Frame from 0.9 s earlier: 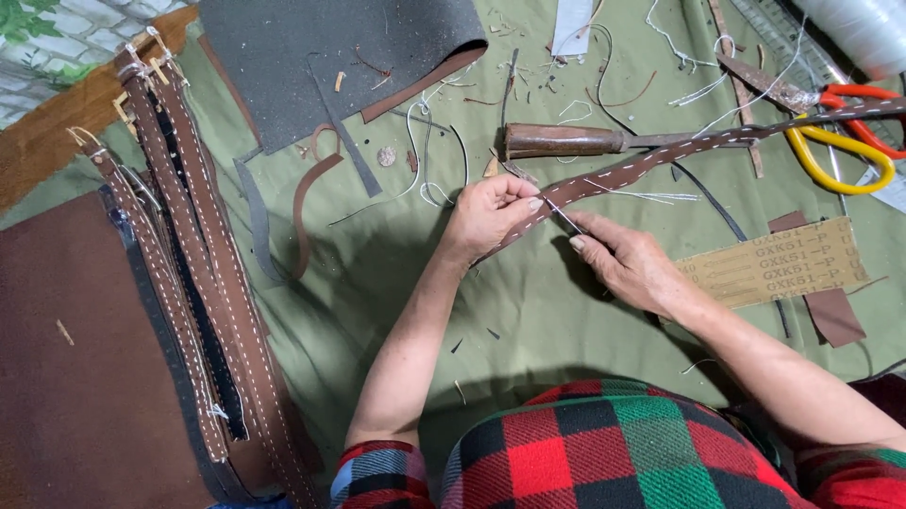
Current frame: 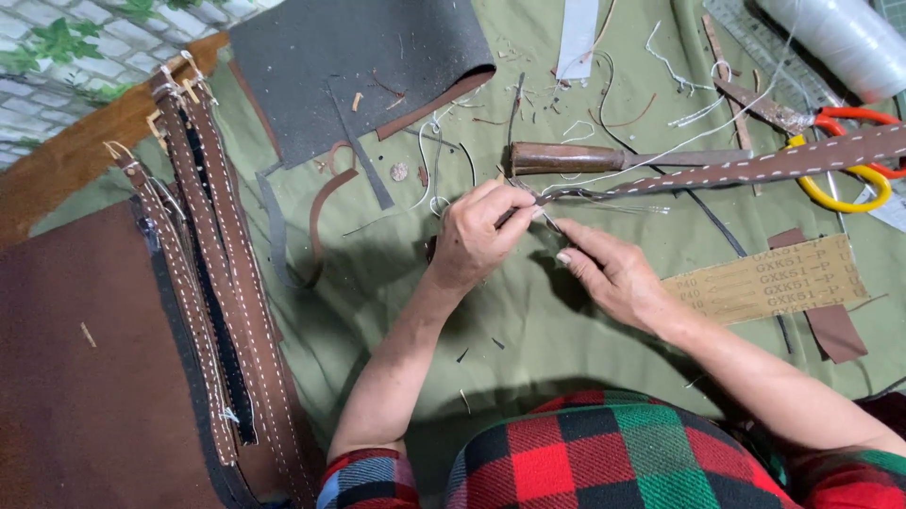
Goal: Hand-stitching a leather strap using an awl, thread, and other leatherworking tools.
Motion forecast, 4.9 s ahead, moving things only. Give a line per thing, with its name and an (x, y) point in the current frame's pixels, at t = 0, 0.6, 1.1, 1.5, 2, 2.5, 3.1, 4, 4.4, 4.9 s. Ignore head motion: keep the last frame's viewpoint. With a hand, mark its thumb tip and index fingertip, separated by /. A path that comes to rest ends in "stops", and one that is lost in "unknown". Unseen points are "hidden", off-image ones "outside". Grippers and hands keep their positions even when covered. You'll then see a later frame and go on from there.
brown leather strap with white stitching: (677, 181) (687, 197) (680, 189) (670, 198) (662, 200) (658, 197) (657, 192) (663, 206) (649, 195) (632, 207)
white stitching thread: (665, 147) (675, 137) (675, 141) (673, 142) (670, 146) (668, 143) (664, 135) (668, 139) (657, 138) (634, 124)
left hand: (533, 206)/(536, 203) (556, 218)/(544, 233) (563, 248)/(567, 244) (572, 277)/(571, 275) (566, 256)/(583, 271) (575, 257)/(591, 263) (573, 235)/(582, 239) (573, 260)/(589, 265) (571, 248)/(592, 252) (560, 250)/(576, 252)
right hand: (560, 256)/(553, 221) (565, 242)/(562, 221) (589, 212)/(590, 264) (600, 225)/(598, 272) (605, 240)/(602, 280) (605, 233)/(597, 276) (594, 214)/(575, 251) (600, 232)/(589, 271) (589, 206)/(562, 225) (579, 224)/(559, 225)

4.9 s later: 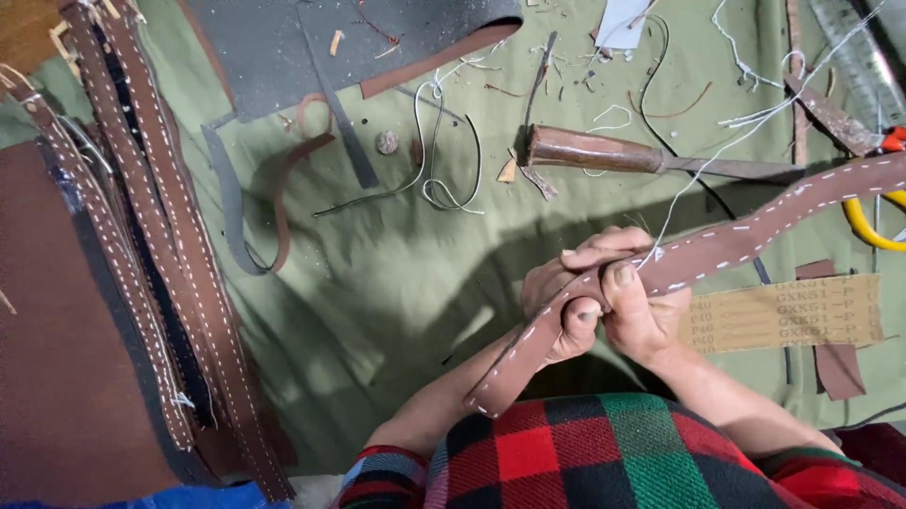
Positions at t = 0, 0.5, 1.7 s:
brown leather strap with white stitching: (687, 260) (699, 254) (712, 260)
white stitching thread: (712, 157) (735, 176) (734, 187)
left hand: (593, 307)/(605, 298) (607, 295)/(608, 286) (553, 299)/(570, 272)
right hand: (615, 267)/(586, 258) (622, 257)/(591, 258) (622, 327)/(586, 369)

